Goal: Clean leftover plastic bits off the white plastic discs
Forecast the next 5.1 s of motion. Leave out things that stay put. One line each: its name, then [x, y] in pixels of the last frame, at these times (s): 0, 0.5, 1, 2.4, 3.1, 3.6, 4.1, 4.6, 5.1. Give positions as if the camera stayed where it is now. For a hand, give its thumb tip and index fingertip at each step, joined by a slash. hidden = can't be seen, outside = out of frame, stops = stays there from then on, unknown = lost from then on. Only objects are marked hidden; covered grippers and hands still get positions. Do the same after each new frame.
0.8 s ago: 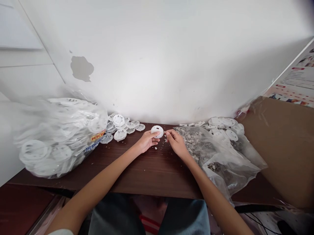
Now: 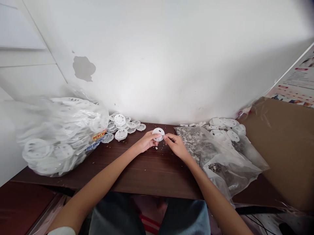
white slotted plastic disc: [158, 134] [158, 135] [159, 136] [158, 135] [158, 134] [156, 132] [152, 128] [154, 135] [154, 135]
small thin scraping tool: [163, 136] [163, 137] [163, 138] [164, 138] [165, 135] [166, 134] [175, 129] [171, 136] [179, 135]
left hand: [162, 135]/[161, 135] [161, 136]/[161, 137] [161, 136]/[161, 136] [162, 137]/[161, 136] [163, 138]/[162, 137] [160, 133]/[159, 132] [157, 130]/[155, 128] [155, 137]/[159, 134] [153, 139]/[158, 134]
right hand: [164, 137]/[163, 142] [164, 138]/[162, 143] [163, 138]/[162, 144] [163, 138]/[162, 143] [163, 138]/[161, 142] [168, 133]/[164, 136] [173, 132]/[173, 130] [173, 139]/[171, 138] [181, 137]/[178, 137]

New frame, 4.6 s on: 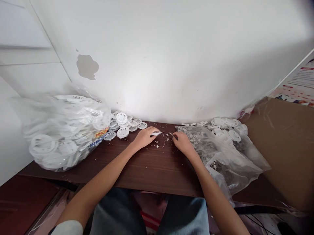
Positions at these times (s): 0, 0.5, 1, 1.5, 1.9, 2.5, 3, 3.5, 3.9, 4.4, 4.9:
white slotted plastic disc: [156, 133] [155, 134] [157, 135] [156, 135] [160, 138] [166, 141] stops
small thin scraping tool: [172, 134] [180, 133] [177, 135] [175, 135] [172, 133] [176, 133] [173, 133] [171, 133] [171, 133] [170, 133] [168, 133]
left hand: [156, 136]/[161, 132] [154, 137]/[159, 132] [154, 137]/[160, 133] [152, 137]/[160, 129] [156, 139]/[162, 135] [159, 141]/[164, 136] [160, 142]/[161, 138] stops
right hand: [174, 138]/[172, 137] [182, 135]/[179, 136] [179, 138]/[177, 139] [176, 139]/[176, 139] [171, 138]/[172, 138] [167, 136]/[167, 135] [166, 137]/[166, 135] [165, 137]/[164, 138] [164, 138]/[164, 138] [164, 138]/[163, 139] [165, 135]/[162, 138]

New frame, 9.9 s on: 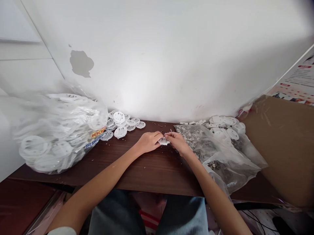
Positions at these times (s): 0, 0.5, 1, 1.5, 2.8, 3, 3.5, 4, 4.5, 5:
white slotted plastic disc: [164, 141] [158, 127] [158, 130] stops
small thin scraping tool: [171, 132] [166, 132] [162, 134] stops
left hand: [159, 142]/[162, 139] [162, 132]/[161, 131] [161, 135]/[162, 134] [159, 135]/[161, 135] [160, 136]/[162, 135] [160, 136]/[161, 134] [160, 137]/[162, 133] [159, 135]/[160, 132] [160, 136]/[161, 132] [161, 138]/[161, 132]

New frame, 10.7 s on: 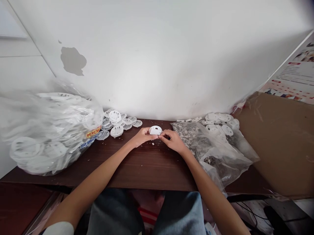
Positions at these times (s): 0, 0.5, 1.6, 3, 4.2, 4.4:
small thin scraping tool: [160, 136] [160, 137] [161, 138] [163, 130] stops
left hand: [158, 137]/[159, 133] [159, 139]/[159, 133] [160, 139]/[160, 134] [158, 135]/[157, 131] [157, 137]/[159, 125] [160, 138]/[159, 124]
right hand: [160, 136]/[160, 140] [160, 138]/[161, 141] [161, 139]/[162, 141] [164, 130]/[165, 134] stops

